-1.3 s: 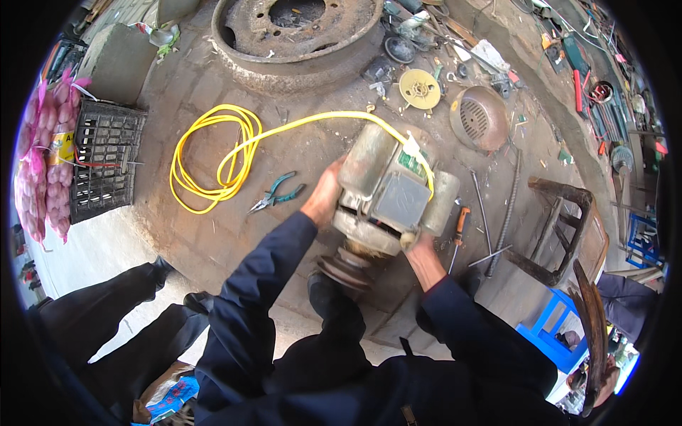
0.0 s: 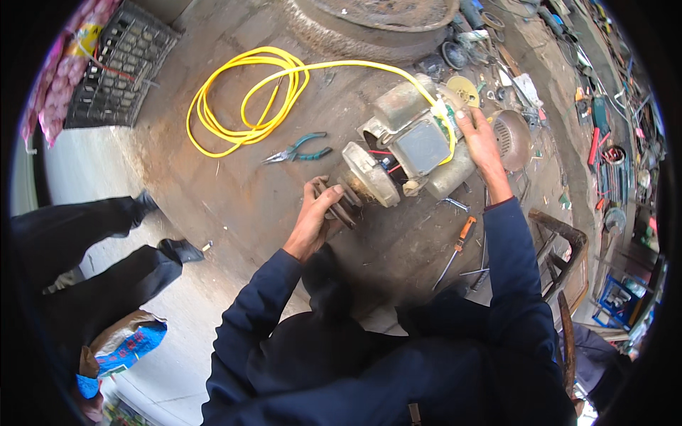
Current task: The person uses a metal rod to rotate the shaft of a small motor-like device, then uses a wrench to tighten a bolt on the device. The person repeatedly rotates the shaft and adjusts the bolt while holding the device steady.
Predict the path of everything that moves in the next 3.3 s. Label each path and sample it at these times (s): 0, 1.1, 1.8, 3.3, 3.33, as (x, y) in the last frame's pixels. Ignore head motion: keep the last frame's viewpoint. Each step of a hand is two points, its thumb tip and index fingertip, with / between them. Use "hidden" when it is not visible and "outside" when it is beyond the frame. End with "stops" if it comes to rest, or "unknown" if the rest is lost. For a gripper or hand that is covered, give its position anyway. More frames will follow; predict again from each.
grey electric motor with pulley and yellow cord: (413, 151) (421, 145) (430, 146) (421, 144) (421, 143)
orange-handled screwdriver: (458, 247) (458, 247) (458, 247) (588, 202) (587, 207)
left hand: (339, 188)/(330, 181) (360, 197)/(340, 181) (413, 169)/(422, 119) (417, 216)/(403, 218) (416, 209)/(404, 210)
right hand: (459, 113)/(466, 106) (472, 107)/(481, 95) (474, 216)/(483, 213) (644, 135)/(632, 175) (640, 133)/(627, 176)

